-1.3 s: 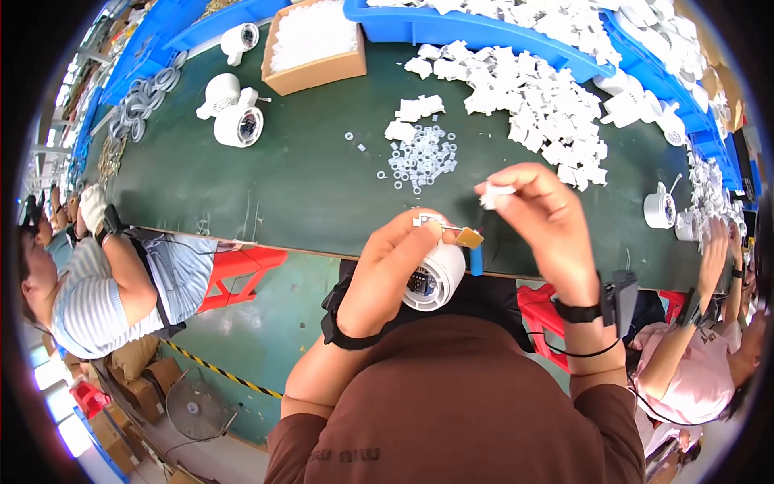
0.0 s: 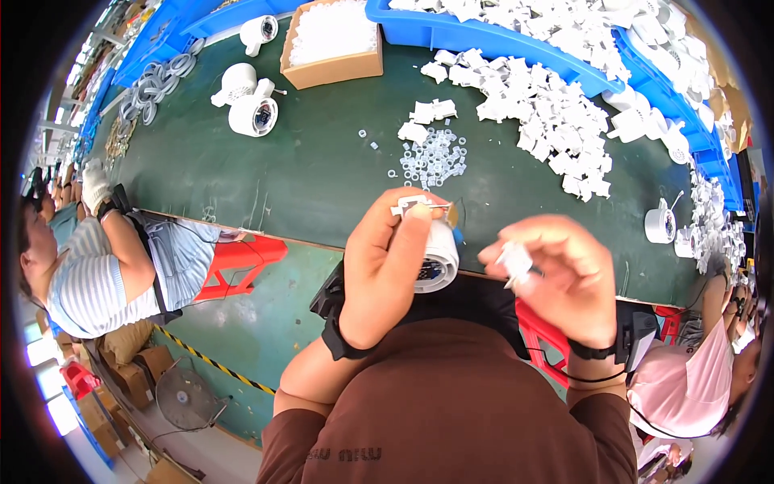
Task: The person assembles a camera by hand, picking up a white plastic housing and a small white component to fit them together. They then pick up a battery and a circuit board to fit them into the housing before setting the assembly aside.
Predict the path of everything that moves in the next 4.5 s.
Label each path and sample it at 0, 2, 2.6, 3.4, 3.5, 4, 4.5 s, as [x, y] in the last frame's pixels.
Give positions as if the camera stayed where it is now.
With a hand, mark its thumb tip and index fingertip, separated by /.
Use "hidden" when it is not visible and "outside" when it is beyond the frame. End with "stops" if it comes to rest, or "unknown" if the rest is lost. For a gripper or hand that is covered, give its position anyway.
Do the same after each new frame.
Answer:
white camera housing with wired battery and circuit board: [433, 258] [431, 247] [434, 250] [434, 251] [434, 250] [428, 255] [225, 166]
small white plastic cover: [515, 263] [445, 232] [449, 237] [444, 241] [441, 239] [446, 238] hidden
left hand: [423, 210]/[441, 207] [444, 241]/[442, 218] [446, 242]/[447, 223] [445, 244]/[446, 224] [444, 242]/[445, 224] [441, 249]/[443, 237] [228, 167]/[199, 157]
right hand: [508, 277]/[494, 238] [472, 173]/[474, 164] [479, 237]/[470, 226] [462, 232]/[464, 228] [458, 230]/[462, 226] [462, 235]/[453, 229] [636, 207]/[658, 199]

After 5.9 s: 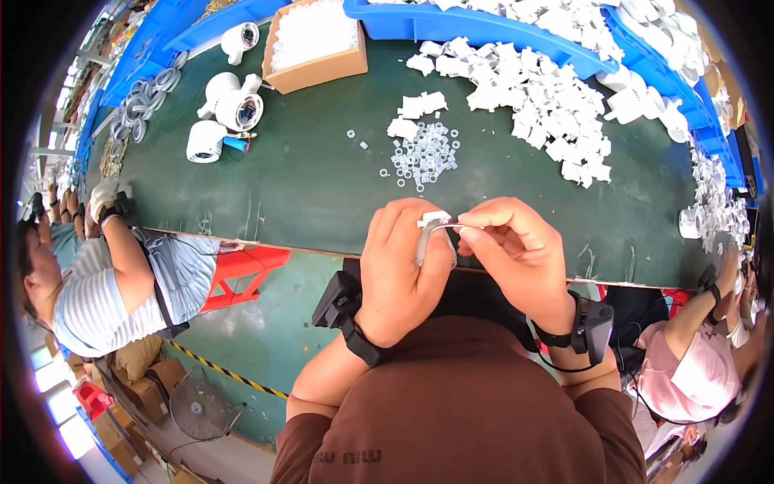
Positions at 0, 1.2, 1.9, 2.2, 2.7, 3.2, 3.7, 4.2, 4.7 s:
small bunch of white plastic covers: [415, 113] [395, 109] [507, 106] hidden hidden hidden hidden hidden hidden
pile of white plastic covers: [541, 99] [541, 99] [541, 99] [560, 93] [540, 110] [527, 106] [510, 109] stops
left hand: [434, 236]/[438, 218] [435, 232]/[445, 227] [435, 237]/[445, 233] [429, 234]/[442, 232] [422, 239]/[434, 236] [416, 242]/[427, 238] [418, 243]/[430, 237] stops
right hand: [467, 237]/[463, 223] [394, 112]/[393, 97] [510, 111]/[508, 94] [420, 81]/[421, 59] [561, 124]/[554, 94] [538, 157]/[570, 114] [577, 104]/[585, 86] [598, 124]/[586, 111] [558, 195]/[561, 179]

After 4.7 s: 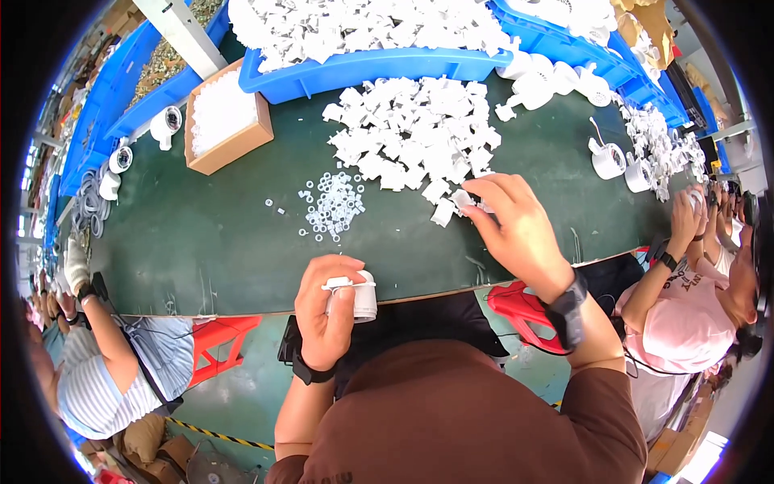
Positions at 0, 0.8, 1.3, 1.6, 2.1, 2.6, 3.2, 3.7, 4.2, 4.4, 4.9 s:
white camera housing with wire: [359, 296] [383, 322] [378, 310] [361, 292] [367, 280] [357, 300] [344, 302] [372, 306] [372, 304] [372, 302] [366, 307]
small white plastic cover: [463, 201] [381, 275] [377, 272] [359, 281] [352, 276] [338, 287] [309, 275] [362, 290] [357, 293] [353, 292] [360, 285]
left hand: [346, 287]/[358, 279] [346, 288]/[368, 286] [353, 292]/[360, 284] [338, 283]/[333, 259] [340, 292]/[336, 262] [345, 295]/[332, 274] [314, 287]/[310, 275] [358, 299]/[353, 277] [362, 297]/[348, 280] [361, 293]/[347, 281] [354, 297]/[345, 288]
right hand: [473, 208]/[471, 191] [404, 284]/[377, 269] [386, 287]/[361, 258] [369, 298]/[346, 265] [357, 299]/[345, 264] [361, 288]/[348, 267] [356, 240]/[350, 237] [386, 270]/[377, 264] [369, 287]/[356, 279] [362, 279]/[349, 266] [362, 277]/[350, 275]

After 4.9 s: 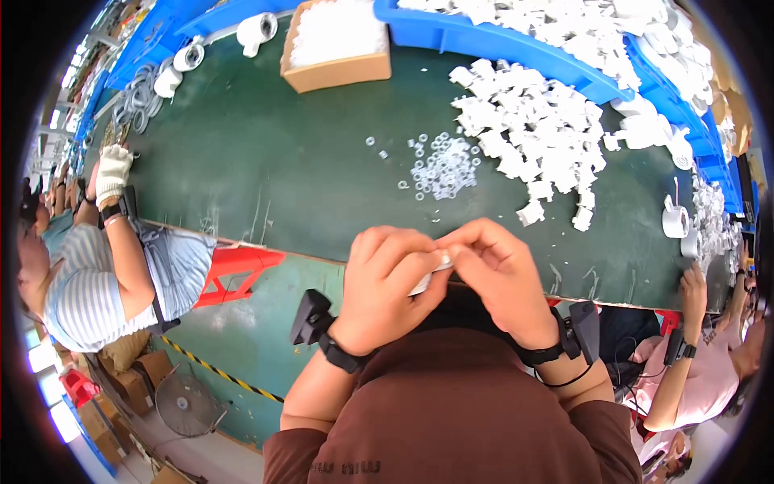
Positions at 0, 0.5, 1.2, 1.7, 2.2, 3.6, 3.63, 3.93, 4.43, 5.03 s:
white camera housing with wire: [422, 282] [168, 138] stops
white camera housing with wire: [675, 220] [675, 220] [675, 220] [635, 207] [639, 203] [439, 260] [437, 262] [440, 265] [445, 274] [456, 301]
small white plastic cover: [530, 213] [530, 213] [530, 213] [530, 213] [530, 213] [530, 213] [530, 213] [530, 213] [521, 222] [472, 244]
left hand: [428, 270]/[431, 259] [278, 215]/[253, 185] [338, 210]/[320, 189] [337, 206]/[329, 188] [337, 207]/[330, 192] [436, 244]/[436, 229] [436, 244]/[435, 231] [437, 249]/[436, 238] [431, 247]/[434, 245] [446, 255]/[459, 260]
right hand: [450, 253]/[437, 246] [653, 200]/[670, 194] [668, 192]/[670, 203] [604, 207]/[626, 185] [599, 203]/[622, 173] [460, 252]/[459, 240] [458, 252]/[457, 240] [450, 248]/[452, 239] [522, 236]/[513, 218] [486, 261]/[478, 226]

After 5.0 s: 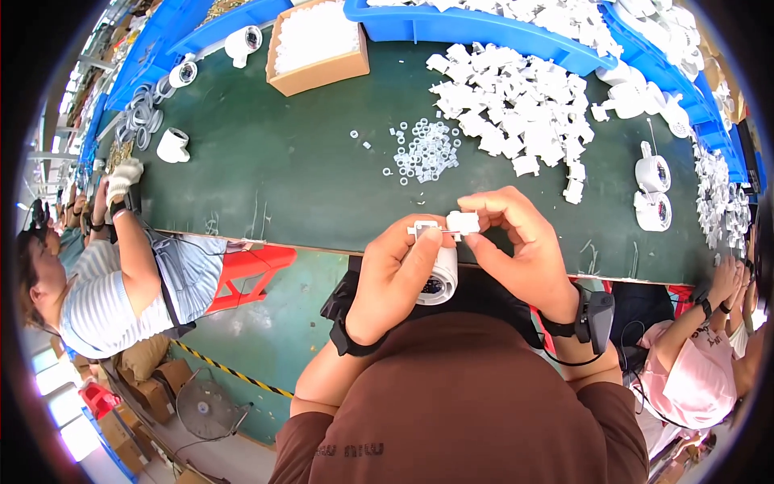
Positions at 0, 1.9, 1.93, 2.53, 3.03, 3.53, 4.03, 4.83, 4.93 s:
white camera housing with wire: [435, 273] [388, 236] [386, 236] [402, 244] [410, 250] [418, 253] [414, 251] [130, 150] [130, 150]
small white plastic cover: [462, 223] [385, 215] [384, 214] [412, 224] [421, 232] [425, 238] [426, 229] hidden hidden
left hand: [434, 233]/[449, 238] [396, 227]/[387, 207] [396, 226]/[386, 205] [418, 233]/[404, 212] [425, 242]/[416, 218] [429, 244]/[423, 221] [428, 236]/[420, 227] [369, 247]/[402, 224] [580, 415]/[617, 409]
right hand: [477, 239]/[463, 203] [449, 193]/[446, 187] [444, 191]/[441, 185] [437, 189]/[438, 180] [461, 217]/[453, 210] [441, 231]/[430, 224] [442, 224]/[427, 213] [474, 219]/[468, 212] [470, 222]/[465, 215]

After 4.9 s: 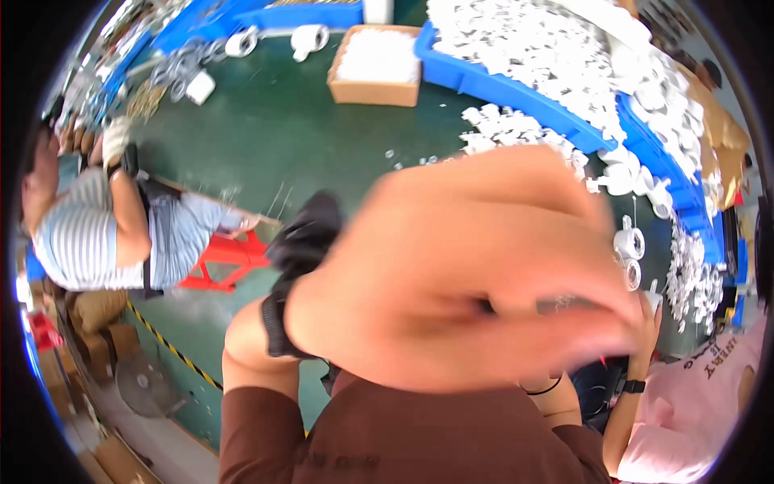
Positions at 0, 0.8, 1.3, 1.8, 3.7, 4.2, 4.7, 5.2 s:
right hand: [471, 255]/[467, 248] [473, 248]/[469, 241] [474, 249]/[470, 244] [463, 253]/[462, 248] [451, 254]/[450, 246] [464, 235]/[463, 230] [463, 252]/[463, 246] [466, 261]/[465, 255]

